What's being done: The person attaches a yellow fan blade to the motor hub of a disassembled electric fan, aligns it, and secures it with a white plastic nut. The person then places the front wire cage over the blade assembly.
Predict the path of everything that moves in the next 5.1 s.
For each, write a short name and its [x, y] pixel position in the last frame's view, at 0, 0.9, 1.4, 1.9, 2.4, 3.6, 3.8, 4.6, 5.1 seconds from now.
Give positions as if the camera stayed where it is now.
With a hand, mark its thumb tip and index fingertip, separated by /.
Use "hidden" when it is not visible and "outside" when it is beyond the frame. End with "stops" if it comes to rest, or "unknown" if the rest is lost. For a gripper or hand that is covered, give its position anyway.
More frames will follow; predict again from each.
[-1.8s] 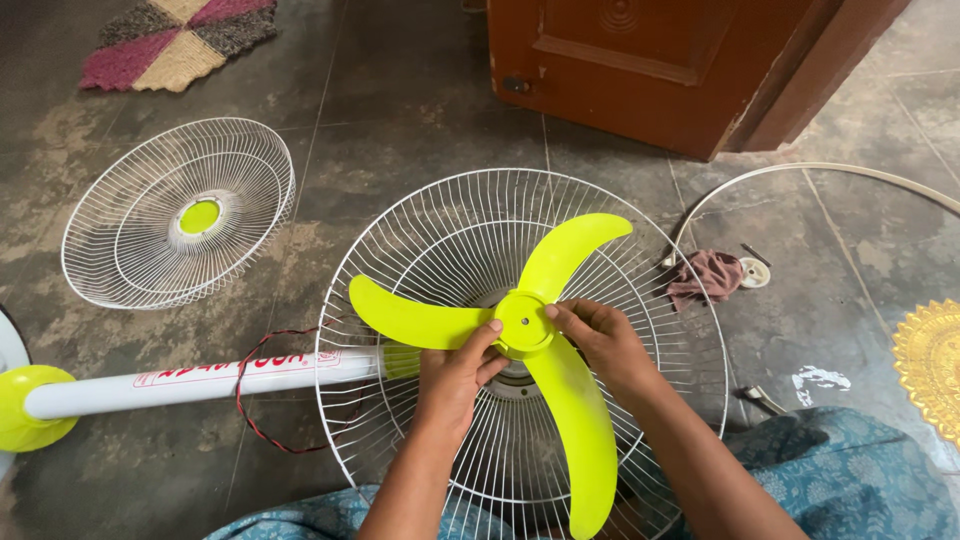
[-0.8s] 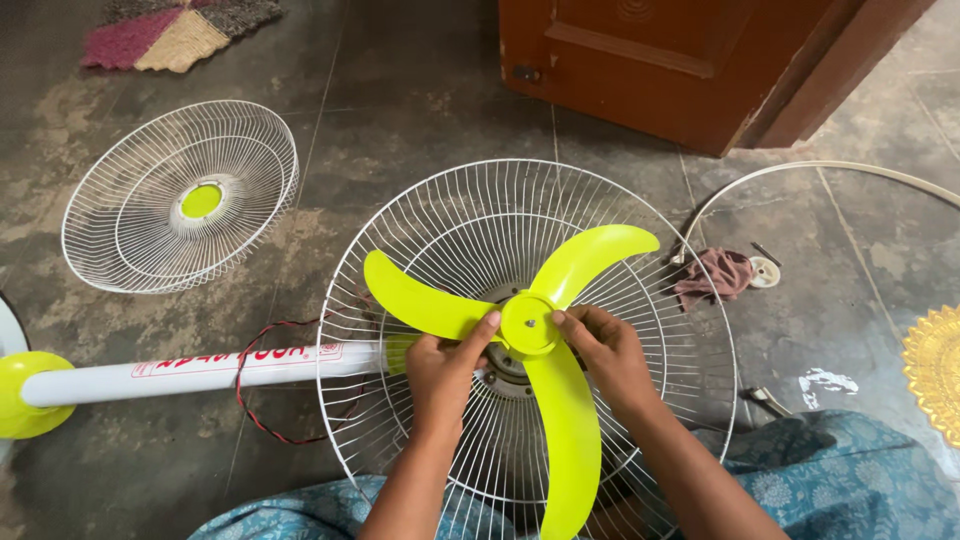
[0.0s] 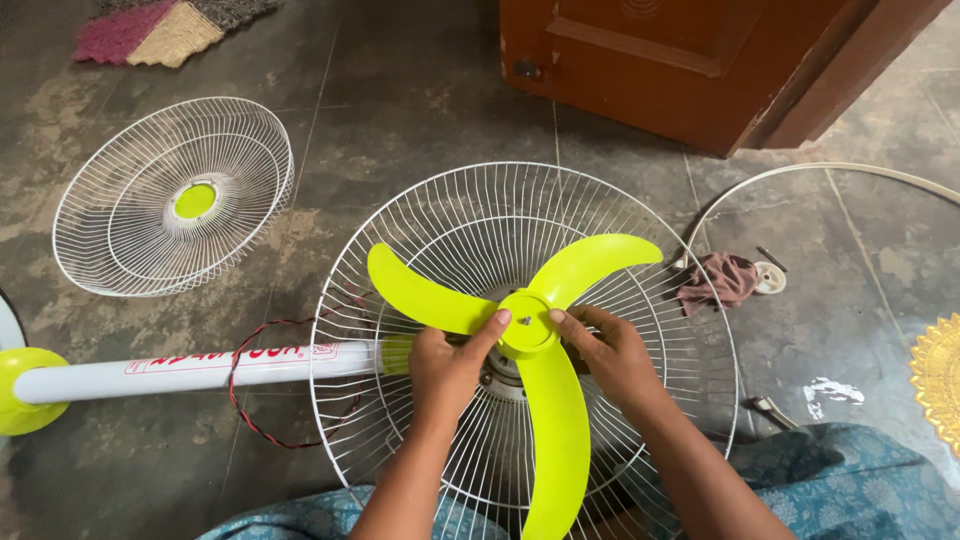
yellow three-blade fan propeller: [525, 322] [524, 330] [518, 341] [537, 315] [537, 319] [538, 330] stops
white plastic nut: [768, 278] [768, 278] [768, 278] [768, 278] [768, 278] [757, 278] [755, 278] [530, 281] [530, 282]
left hand: [504, 317]/[492, 314] [468, 331]/[464, 359] [524, 376]/[496, 355] [533, 338]/[514, 308] [532, 347]/[521, 284] [740, 261]/[733, 229] [709, 257]/[705, 228] [528, 313]/[532, 264] [509, 281]/[530, 286]
right hand: [559, 318]/[560, 320] [552, 353]/[571, 337] [635, 377]/[602, 330] [598, 372]/[587, 328] [568, 367]/[565, 297] [743, 287]/[756, 268] [747, 280]/[789, 257] [544, 282]/[539, 278] [534, 366]/[557, 299]

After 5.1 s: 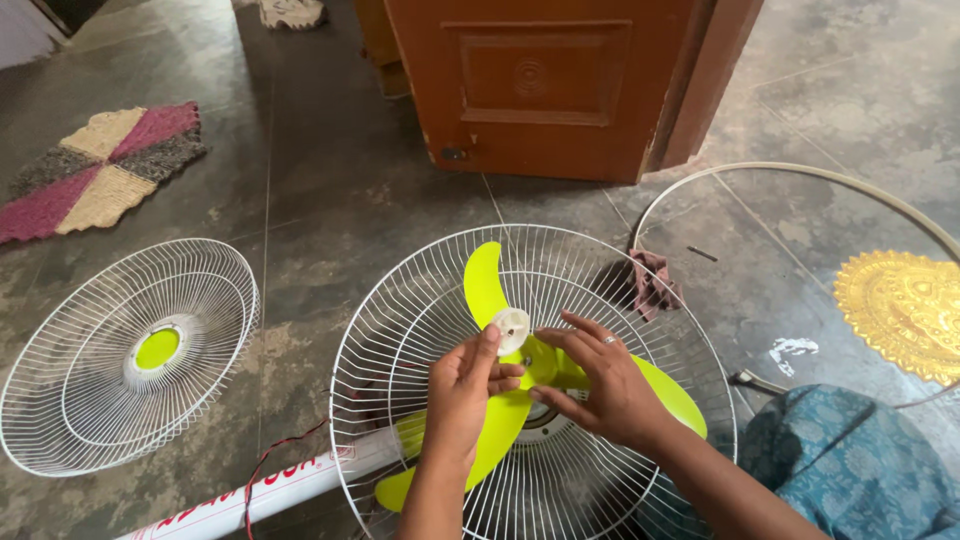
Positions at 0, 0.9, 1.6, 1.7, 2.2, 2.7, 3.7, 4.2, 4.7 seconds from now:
yellow three-blade fan propeller: [528, 364] [536, 373] [526, 354] [522, 353] [488, 329] [532, 343] [536, 359] [540, 354] [538, 303]
white plastic nut: [509, 330] [540, 362] [524, 346] [519, 343] [439, 314] [457, 323] [499, 341] [488, 335] [423, 315]
left hand: [494, 332]/[511, 332] [548, 395]/[535, 346] [531, 370]/[516, 325] [527, 365]/[510, 321] [454, 337]/[428, 299] [466, 336]/[442, 302] [504, 354]/[488, 318] [493, 349]/[477, 309] [428, 335]/[417, 301]
right hand: [538, 400]/[539, 335] [550, 402]/[542, 331] [537, 392]/[530, 322] [536, 393]/[525, 324] [506, 373]/[493, 298] [552, 385]/[539, 310] [570, 381]/[520, 327] [545, 398]/[531, 324] [551, 335]/[542, 289]

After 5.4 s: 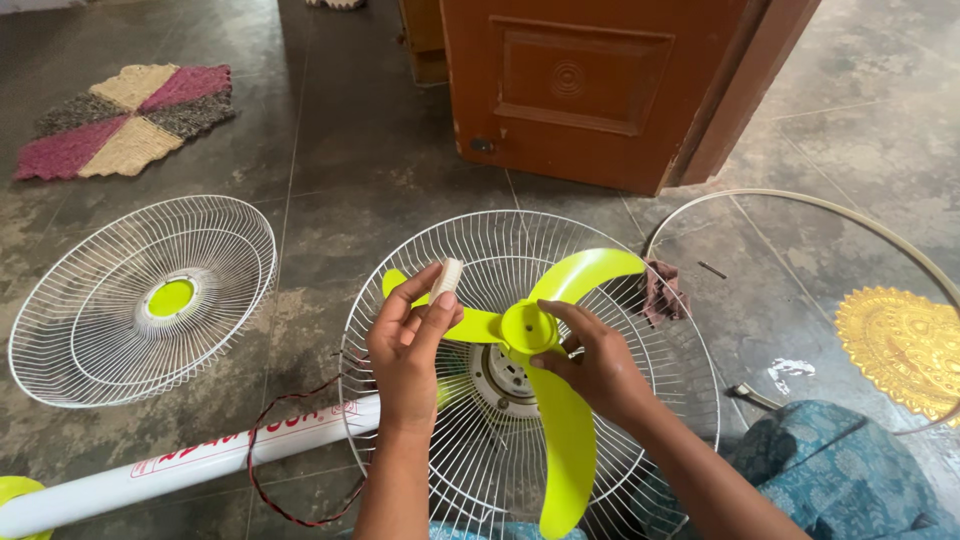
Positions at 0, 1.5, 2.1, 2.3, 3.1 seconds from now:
white plastic nut: [447, 280] [475, 294] [487, 311] stops
left hand: [446, 300]/[437, 269] [471, 306]/[475, 281] [482, 317]/[493, 302] [485, 319]/[496, 300] [477, 317]/[492, 303]
right hand: [533, 362]/[539, 305] [541, 365]/[543, 308] [545, 375]/[556, 326] [544, 371]/[556, 323] [540, 369]/[549, 322]

